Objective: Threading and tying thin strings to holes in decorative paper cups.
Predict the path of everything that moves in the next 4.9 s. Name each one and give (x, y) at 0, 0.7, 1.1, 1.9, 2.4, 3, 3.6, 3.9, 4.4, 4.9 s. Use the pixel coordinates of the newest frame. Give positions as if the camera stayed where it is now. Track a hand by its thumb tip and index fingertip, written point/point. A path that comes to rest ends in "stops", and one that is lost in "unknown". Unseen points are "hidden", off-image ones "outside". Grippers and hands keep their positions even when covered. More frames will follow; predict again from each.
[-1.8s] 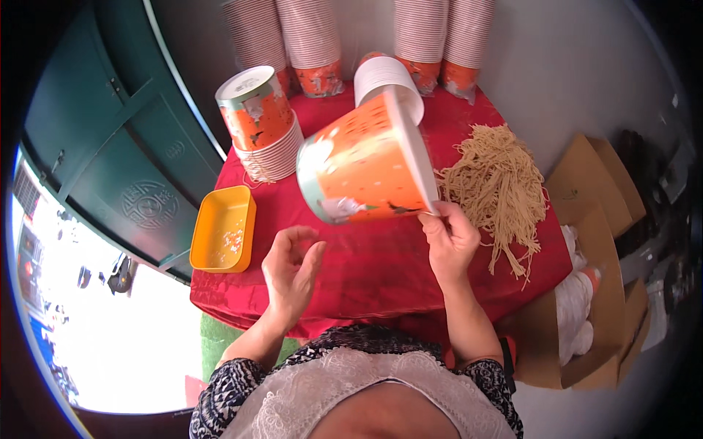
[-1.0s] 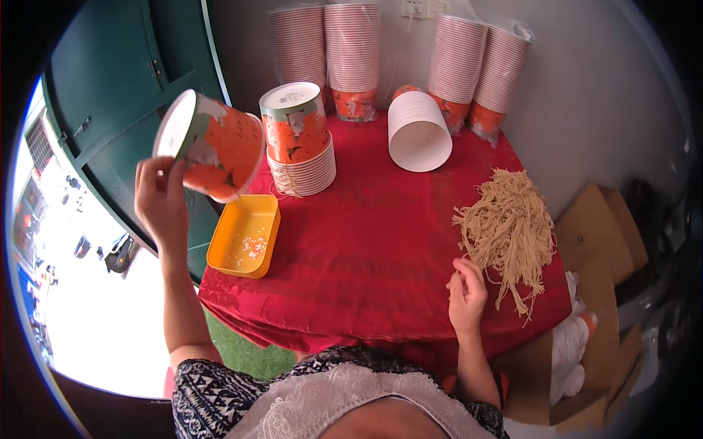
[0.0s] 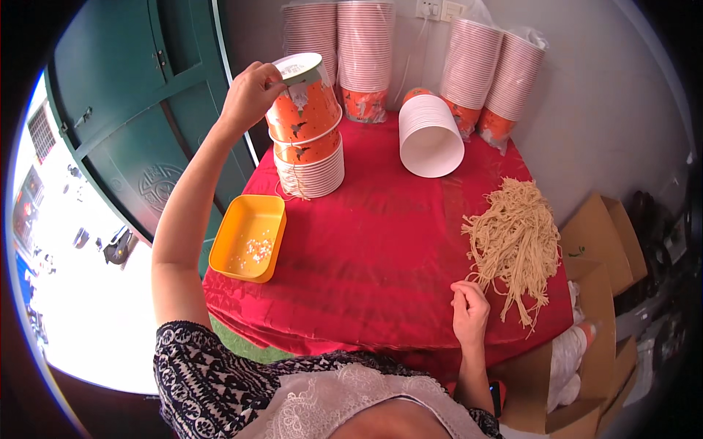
orange printed paper cup: (302, 99) (305, 113) stops
orange printed paper cup: (431, 149) (431, 149) (431, 149) (431, 149) (431, 149) (430, 149) (430, 158) (438, 164) (404, 198) (402, 188)
left hand: (282, 86)/(277, 81) (291, 102)/(286, 96) (294, 104)/(290, 98) (290, 111)/(286, 108) (350, 126)/(351, 118) (418, 126)/(423, 121) (409, 138)/(427, 126) (403, 145)/(411, 133) (368, 169)/(378, 157) (382, 208)/(381, 177)

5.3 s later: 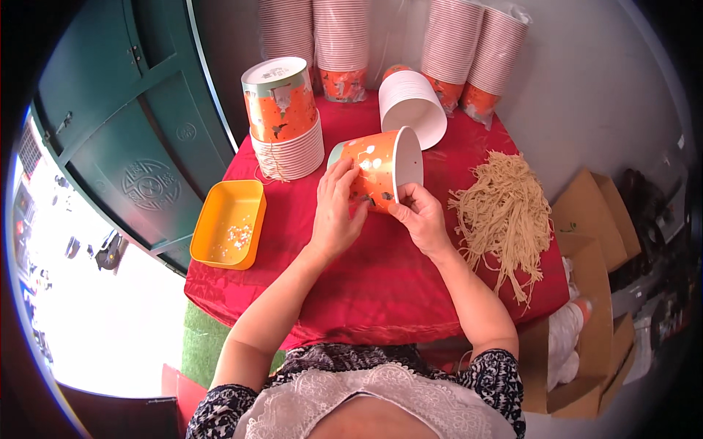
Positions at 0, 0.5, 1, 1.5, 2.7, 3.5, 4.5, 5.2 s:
orange printed paper cup: (377, 170) (381, 175) (383, 174) (383, 173) (388, 172) (399, 175) (382, 176) (360, 191)
left hand: (362, 203)/(357, 166) (370, 207)/(367, 172) (371, 208)/(371, 175) (372, 209)/(371, 175) (382, 214)/(385, 202) (378, 214)/(377, 206) (249, 198)/(244, 194) (212, 217)/(212, 212)
right hand: (390, 204)/(389, 198) (401, 208)/(397, 197) (403, 209)/(398, 199) (403, 209)/(399, 200) (393, 216)/(395, 211) (386, 223)/(393, 218) (415, 201)/(415, 196) (500, 245)/(503, 239)

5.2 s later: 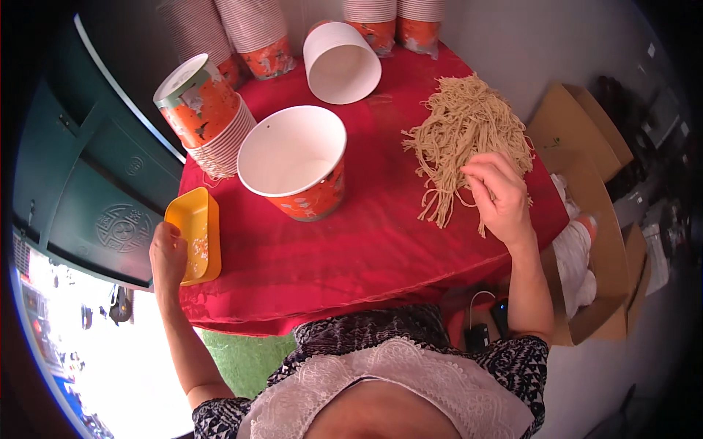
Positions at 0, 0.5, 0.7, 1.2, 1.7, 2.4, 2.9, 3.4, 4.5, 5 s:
orange printed paper cup: (297, 164) (297, 164) (297, 164) (297, 164) (297, 164) (297, 164) (297, 164) (297, 164) (287, 166) (276, 156)
thin tan string: hidden hidden hidden (452, 205) (374, 252) (393, 210) (386, 209) (384, 194) (400, 184) (341, 182)
left hand: (176, 238)/(174, 233) (161, 229)/(154, 212) (172, 232)/(170, 216) (247, 239)/(250, 227) (315, 253)/(318, 242) (333, 245)/(329, 248) (315, 237)/(310, 228) (290, 232)/(285, 225) (315, 181)/(323, 183) (306, 160)/(305, 165)
right hand: (469, 178)/(470, 171) (486, 191)/(488, 185) (477, 201)/(479, 197) (450, 222)/(452, 217) (376, 250)/(385, 248) (347, 246)/(353, 238) (341, 236)/(350, 239) (343, 191)/(351, 197) (332, 186)/(342, 187) (341, 186)/(348, 183)

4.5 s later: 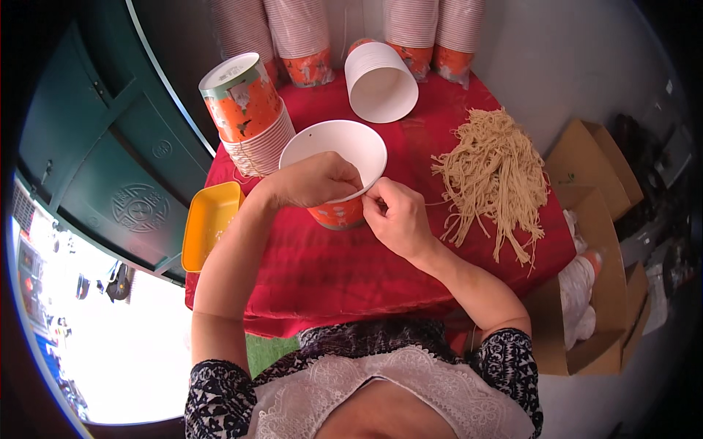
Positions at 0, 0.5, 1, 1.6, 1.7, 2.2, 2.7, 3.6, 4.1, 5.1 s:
orange printed paper cup: (334, 173) (335, 157) stops
thin tan string: (428, 204) (374, 196) (368, 196) (370, 172) (370, 170) (377, 161) (374, 164) (375, 164) (376, 168) (369, 164)
left hand: (351, 192)/(357, 195) (344, 171)/(342, 176) (358, 169)/(359, 177) (369, 176)/(367, 175) (373, 176)/(368, 176) (372, 174)/(369, 175) (372, 171)/(367, 171) (364, 170)/(361, 161) (369, 172)/(365, 164) (355, 157)/(354, 162)
right hand: (366, 198)/(375, 200) (373, 200)/(380, 198) (372, 202)/(373, 200) (388, 168)/(374, 172) (388, 167)/(371, 168) (388, 173)/(386, 164) (380, 179)/(386, 177) (385, 168)/(377, 158) (380, 172)/(376, 165) (378, 182)/(382, 181)

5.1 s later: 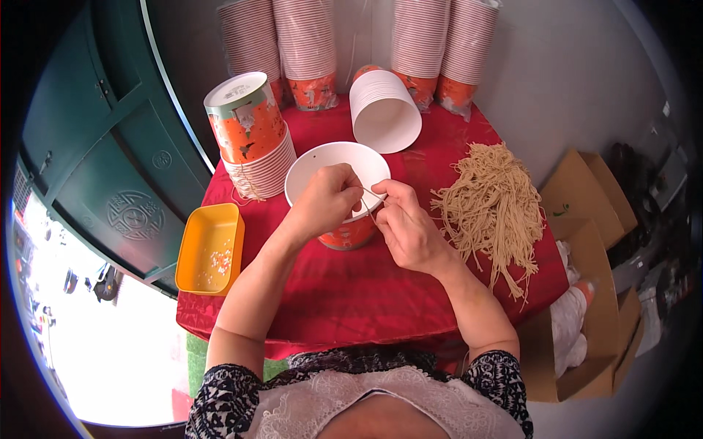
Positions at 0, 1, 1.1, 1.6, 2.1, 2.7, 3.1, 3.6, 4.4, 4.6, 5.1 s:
orange printed paper cup: (338, 194) (338, 194) (338, 194) (338, 194) (338, 194) (338, 194) (338, 194) (338, 194) (368, 239) (359, 221) (336, 195)
thin tan string: (371, 199) (375, 205) (376, 206) (379, 209) (377, 207) (381, 205) (390, 220) (391, 221) (419, 200) (408, 170) (398, 170)
left hand: (357, 190)/(356, 196) (359, 200)/(358, 196) (361, 202)/(360, 199) (366, 213)/(367, 207) (369, 203)/(370, 200) (373, 208)/(372, 203) (367, 207)/(365, 205) (363, 206)/(359, 205) (331, 257)/(327, 235) (342, 240)/(336, 228) (355, 206)/(341, 201)
right hand: (380, 218)/(384, 218) (384, 208)/(388, 206) (384, 208)/(388, 205) (381, 210)/(387, 207) (381, 212)/(382, 210) (383, 207)/(382, 211) (400, 228)/(401, 222) (408, 231)/(408, 229) (414, 185)/(414, 196) (413, 159)/(405, 159) (441, 168)/(425, 180)

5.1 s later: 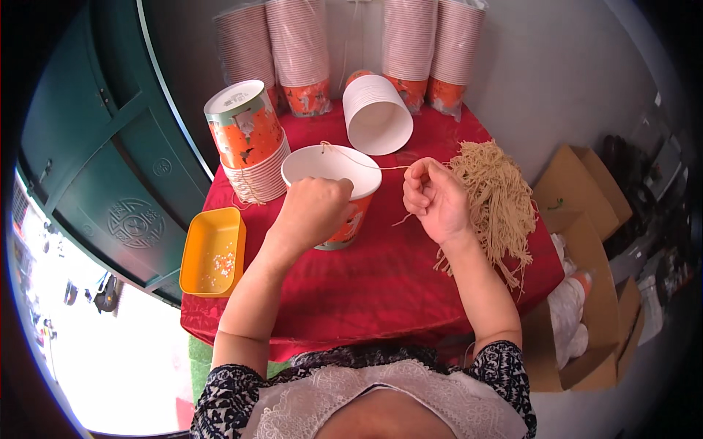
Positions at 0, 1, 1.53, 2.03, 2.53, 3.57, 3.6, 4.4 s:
thin tan string: (390, 168) (389, 176) (387, 171) (386, 170) (380, 180) (384, 190) stops
left hand: (350, 205)/(338, 200) (369, 219)/(366, 216) (390, 235)/(381, 232) (390, 227)/(384, 229) (366, 213)/(360, 213) (344, 217)/(339, 204) (341, 219)/(336, 203) (344, 224)/(334, 222)
right hand: (430, 164)/(416, 176) (432, 172)/(419, 177) (436, 164)/(417, 171) (434, 163)/(416, 170) (409, 182)/(399, 183) (379, 225)/(382, 229) (379, 227)/(383, 230) (380, 236)/(388, 234)

